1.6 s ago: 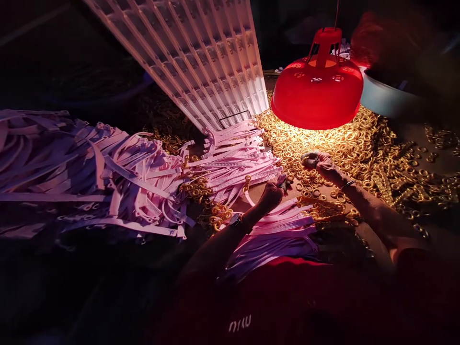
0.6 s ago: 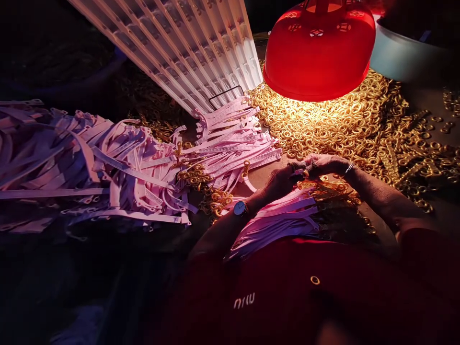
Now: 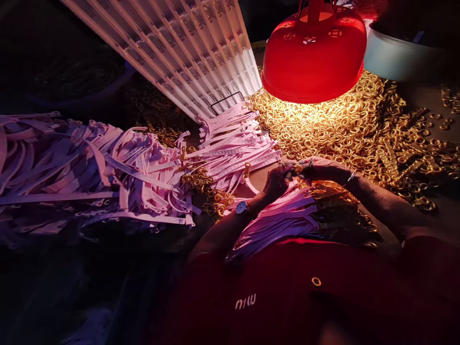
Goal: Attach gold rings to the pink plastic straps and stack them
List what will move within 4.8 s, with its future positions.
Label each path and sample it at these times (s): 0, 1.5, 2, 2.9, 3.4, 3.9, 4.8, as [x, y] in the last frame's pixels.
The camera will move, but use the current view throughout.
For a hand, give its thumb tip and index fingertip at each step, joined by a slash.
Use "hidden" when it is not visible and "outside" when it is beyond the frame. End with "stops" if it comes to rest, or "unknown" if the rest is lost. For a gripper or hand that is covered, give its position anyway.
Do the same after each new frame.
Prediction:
pink plastic strap: [289, 176] [283, 169] [288, 171] [297, 204] [293, 204] [277, 208] [270, 203]
gold ring chain: [299, 170] [310, 148] [299, 159] [310, 198] [308, 191] [322, 193] hidden
left hand: [292, 173]/[296, 174] [288, 149]/[289, 159] [298, 157]/[289, 164] [311, 204]/[300, 209] [309, 197]/[298, 200] [260, 206]/[251, 212] [250, 145]/[253, 139]
right hand: [296, 170]/[300, 171] [299, 143]/[305, 144] [295, 147]/[300, 157] [303, 211]/[303, 196] [297, 205]/[304, 204] [308, 212]/[315, 212] [394, 143]/[396, 137]

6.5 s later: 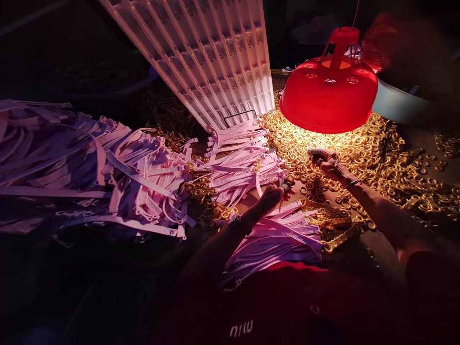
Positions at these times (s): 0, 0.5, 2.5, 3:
pink plastic strap: [280, 194] [288, 196] [291, 194] [295, 197]
gold ring chain: [315, 160] [300, 188] hidden [308, 188]
left hand: [292, 186]/[293, 191] [305, 183]/[301, 190] [303, 177]/[305, 179] [308, 186]/[303, 187]
right hand: [312, 159]/[307, 155] [303, 179]/[300, 174] unknown

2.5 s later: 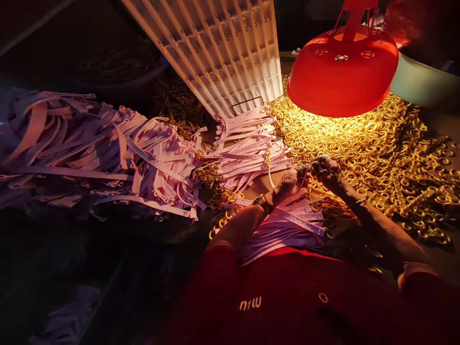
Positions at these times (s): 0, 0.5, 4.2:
left hand: [309, 165]/[310, 167] [313, 173]/[308, 174] [277, 160]/[273, 155]

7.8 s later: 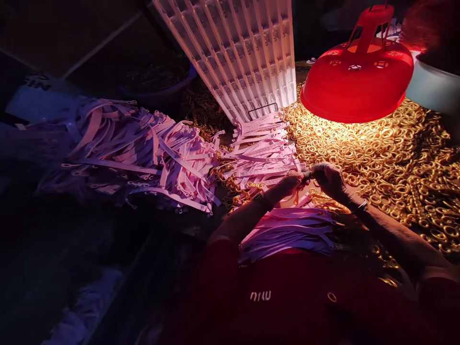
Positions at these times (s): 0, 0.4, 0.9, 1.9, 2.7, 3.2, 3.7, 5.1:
pink plastic strap: [299, 183] [305, 178] [304, 179] [308, 173] [314, 210] [306, 207] [284, 212] hidden
gold ring chain: [302, 188] [331, 164] [317, 170] [315, 167] [324, 204] [329, 204] [350, 218] hidden
left hand: [309, 180]/[309, 181] [312, 161]/[311, 169] [312, 159]/[312, 166] [321, 168]/[315, 174] [335, 207]/[320, 212] [312, 202]/[299, 201] [281, 215]/[275, 213] [313, 190]/[302, 189]
right hand: [310, 173]/[314, 175] [341, 140]/[341, 143] [318, 161]/[319, 163] [315, 170]/[316, 169] [314, 217]/[324, 215] [316, 214]/[326, 217] [370, 208]/[370, 202] [319, 163]/[317, 161]

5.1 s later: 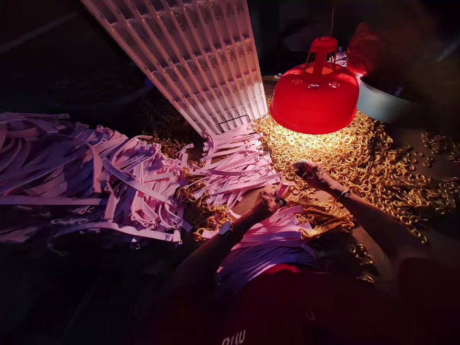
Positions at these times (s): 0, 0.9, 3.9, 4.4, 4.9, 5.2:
pink plastic strap: [279, 194] [269, 194] [286, 195] [286, 193] [293, 224] [294, 229]
gold ring chain: hidden [298, 151] [298, 188] [297, 182] [304, 217] [305, 222]
left hand: [291, 201]/[281, 201] [281, 192]/[282, 193] [296, 188]/[296, 183] [297, 185]/[295, 188] [308, 217]/[295, 221] [311, 228]/[299, 232]
right hand: [295, 172]/[293, 170] [295, 152]/[297, 153] [299, 177]/[298, 183] [294, 171]/[298, 178] [297, 231]/[298, 214] [297, 232]/[298, 226]

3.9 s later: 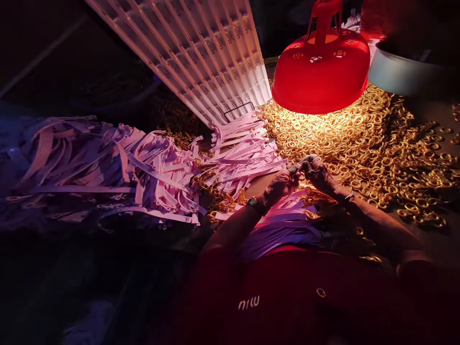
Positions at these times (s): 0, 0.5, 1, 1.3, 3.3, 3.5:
pink plastic strap: [290, 180] [291, 178] [296, 206] [296, 210] hidden hidden
gold ring chain: [303, 172] [302, 166] [308, 200] [308, 204] hidden hidden
left hand: [300, 172]/[300, 167] [301, 169]/[300, 173] [309, 198]/[297, 203] [311, 207]/[301, 212] [258, 165]/[252, 158] [260, 166]/[253, 158]
right hand: [303, 161]/[303, 167] [298, 155]/[303, 162] [300, 212]/[302, 197] [300, 213]/[301, 208] [404, 158]/[423, 141] [376, 170]/[389, 150]

